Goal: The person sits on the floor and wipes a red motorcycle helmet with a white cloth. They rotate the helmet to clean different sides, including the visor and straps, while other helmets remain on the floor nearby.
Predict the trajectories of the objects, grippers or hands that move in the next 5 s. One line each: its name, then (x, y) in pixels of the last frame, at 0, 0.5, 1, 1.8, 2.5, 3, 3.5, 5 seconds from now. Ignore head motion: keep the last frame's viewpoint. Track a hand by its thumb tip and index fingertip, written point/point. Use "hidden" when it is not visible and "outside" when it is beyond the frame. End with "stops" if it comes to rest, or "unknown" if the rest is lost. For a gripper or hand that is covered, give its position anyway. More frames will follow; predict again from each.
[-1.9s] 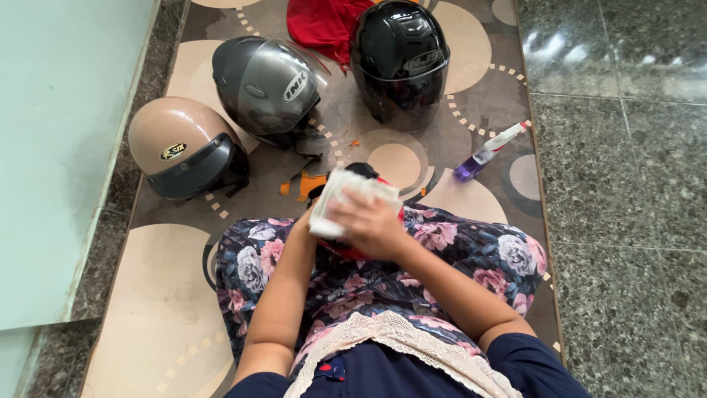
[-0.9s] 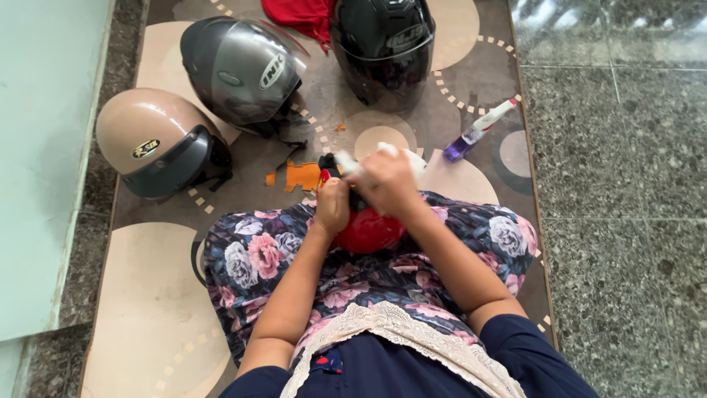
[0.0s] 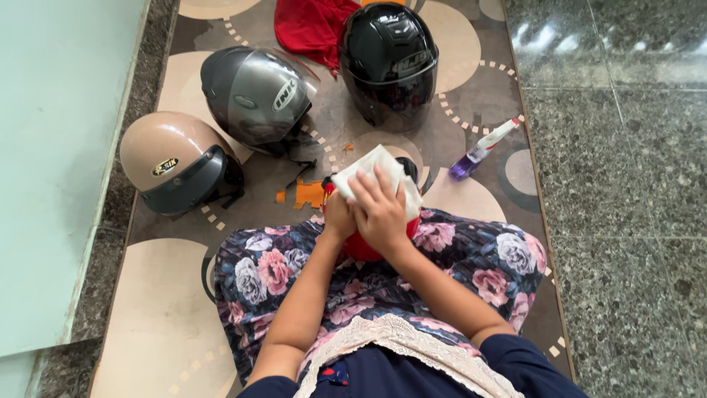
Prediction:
red helmet with black visor: (371, 214) (362, 215) (355, 196) (361, 198) (362, 215) (385, 217) (368, 212) (366, 206)
white cloth: (376, 181) (371, 181) (348, 181) (350, 180) (356, 171) (394, 192) (348, 195) (384, 185)
left hand: (361, 193)/(363, 192) (335, 193)/(347, 194) (331, 190)/(328, 188) (335, 193)/(333, 190) (315, 206)/(328, 203) (345, 203)/(351, 201) (321, 196)/(322, 199) (330, 201)/(331, 205)
right hand: (351, 202)/(351, 181) (360, 207)/(358, 183) (326, 208)/(323, 185) (328, 209)/(324, 185) (351, 153)/(350, 162) (389, 166)/(389, 172) (338, 201)/(336, 186) (376, 195)/(376, 173)

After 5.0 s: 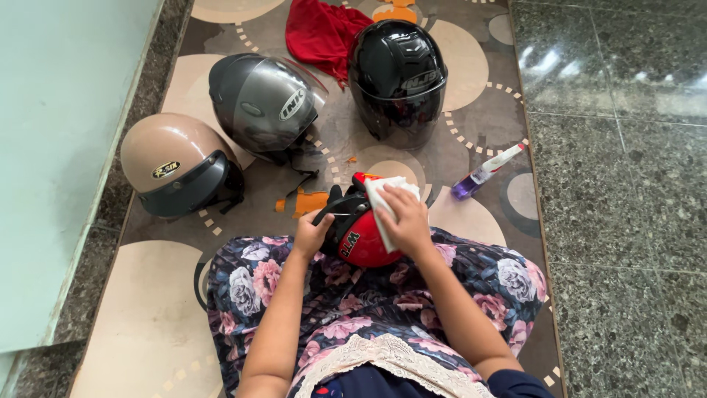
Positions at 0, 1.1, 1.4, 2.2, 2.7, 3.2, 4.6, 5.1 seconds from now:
red helmet with black visor: (368, 222) (378, 231) (374, 229) (380, 209) (379, 218) (377, 218) (359, 210) (354, 209)
white cloth: (388, 203) (381, 197) (377, 183) (386, 215) (387, 200) (384, 212) (349, 202) (379, 213)
left hand: (331, 215)/(332, 219) (351, 233)/(346, 236) (348, 235)/(342, 239) (352, 216)/(377, 216) (353, 221)/(358, 232) (333, 215)/(349, 227) (309, 202)/(329, 210) (303, 203)/(328, 201)
right hand: (379, 212)/(380, 191) (372, 196)/(363, 190) (376, 176)/(369, 177) (365, 232)/(370, 208) (367, 195)/(368, 184) (374, 228)/(376, 207) (334, 225)/(335, 201) (367, 237)/(368, 217)

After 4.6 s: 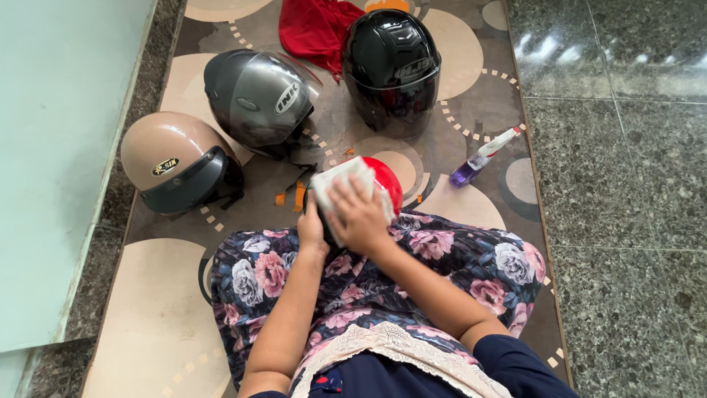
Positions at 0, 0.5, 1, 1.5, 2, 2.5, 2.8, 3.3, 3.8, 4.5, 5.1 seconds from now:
red helmet with black visor: (358, 199) (352, 197) (356, 207) (349, 212) (354, 217) (352, 207) (357, 220) (354, 216) (351, 210) (351, 201) (347, 205)
white cloth: (347, 190) (377, 200) (388, 199) (355, 205) (365, 176) (354, 210) (359, 182) (362, 196) (372, 193) (356, 203) (395, 203)
left hand: (308, 192)/(328, 199) (302, 193)/(326, 191) (347, 219)/(351, 207) (299, 177)/(330, 180) (321, 191)/(338, 194) (306, 178)/(329, 185) (333, 193)/(346, 202) (317, 179)/(343, 191) (317, 180)/(337, 189) (322, 196)/(341, 197) (323, 196)/(337, 204)
right hand: (332, 213)/(332, 189) (366, 224)/(366, 205) (385, 216)/(384, 196) (347, 239)/(337, 217) (364, 168)/(362, 167) (333, 241)/(328, 214) (358, 177)/(361, 162) (346, 222)/(342, 202) (368, 192)/(369, 174) (338, 232)/(335, 213) (397, 185)/(388, 182)

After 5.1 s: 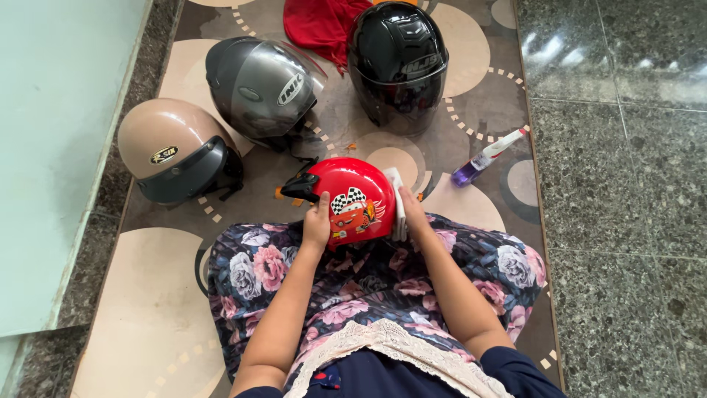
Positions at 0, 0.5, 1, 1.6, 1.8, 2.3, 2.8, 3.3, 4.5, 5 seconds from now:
red helmet with black visor: (348, 202) (366, 192) (352, 199) (346, 197) (345, 196) (367, 188) (344, 195) (355, 234) (351, 232) (347, 208)
white cloth: (397, 202) (371, 194) (376, 195) (395, 196) (395, 194) (433, 188) (386, 227) (402, 192) (413, 199) (391, 200)
left hand: (324, 193)/(338, 201) (317, 194)/(351, 185) (303, 198)/(336, 189) (296, 204)/(326, 192) (296, 205)/(329, 196) (313, 200)/(353, 188) (298, 199)/(322, 181) (294, 203)/(332, 197) (313, 211)/(349, 210) (284, 214)/(318, 207)
right hand: (400, 184)/(390, 180) (347, 227)/(345, 205) (363, 223)/(363, 205) (398, 209)/(397, 185) (373, 244)/(394, 202) (417, 205)/(434, 192) (376, 266)/(377, 251) (406, 223)/(397, 180) (422, 238)/(412, 192) (390, 249)/(387, 206)

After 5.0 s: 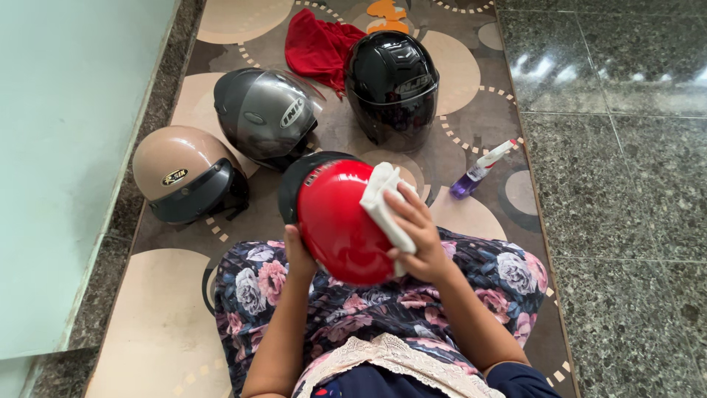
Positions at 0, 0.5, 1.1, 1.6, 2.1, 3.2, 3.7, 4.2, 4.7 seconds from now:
red helmet with black visor: (346, 218) (338, 227) (348, 228) (332, 230) (341, 231) (384, 194) (355, 211) (341, 205) (338, 205)
white cloth: (386, 206) (405, 211) (378, 211) (401, 209) (398, 210) (411, 232) (387, 238) (414, 188) (357, 212)
left hand: (286, 227)/(319, 221) (300, 222)/(342, 218) (288, 239)/(320, 227) (299, 223)/(336, 218) (267, 228)/(302, 213) (316, 223)/(355, 242) (340, 224)/(356, 216) (320, 209)/(338, 202) (309, 202)/(329, 206)
right hand: (387, 252)/(383, 211) (413, 252)/(400, 211) (381, 260)/(374, 222) (411, 247)/(395, 214) (417, 247)/(407, 210) (423, 204)/(411, 202) (381, 217)/(379, 227) (413, 197)/(415, 188) (337, 246)/(339, 218)

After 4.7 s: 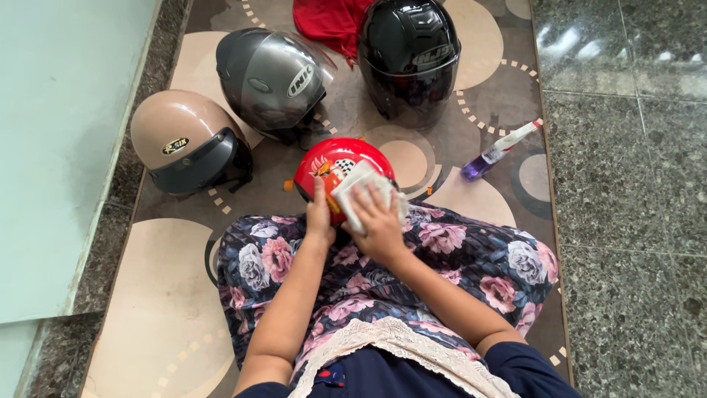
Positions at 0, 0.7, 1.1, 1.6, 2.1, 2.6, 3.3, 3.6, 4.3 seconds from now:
red helmet with black visor: (346, 184) (354, 189) (364, 191) (360, 200) (358, 191) (354, 195) (363, 190) (352, 199) (346, 165)
white cloth: (366, 192) (371, 152) (371, 184) (362, 166) (355, 189) (360, 163) (368, 191) (380, 174) (373, 181)
left hand: (315, 179)/(336, 183) (352, 189)/(367, 192) (327, 188)/(355, 186) (333, 197)/(352, 193) (311, 180)/(334, 180) (321, 181)/(341, 187) (325, 181)/(348, 187) (362, 195)/(368, 193) (340, 180)/(347, 186)
right hand: (343, 227)/(347, 198) (361, 160)/(372, 143) (343, 217)/(354, 180) (356, 166)/(360, 148) (328, 221)/(331, 187) (353, 159)/(358, 145) (345, 218)/(346, 190) (380, 172)/(380, 154) (364, 206)/(366, 183)

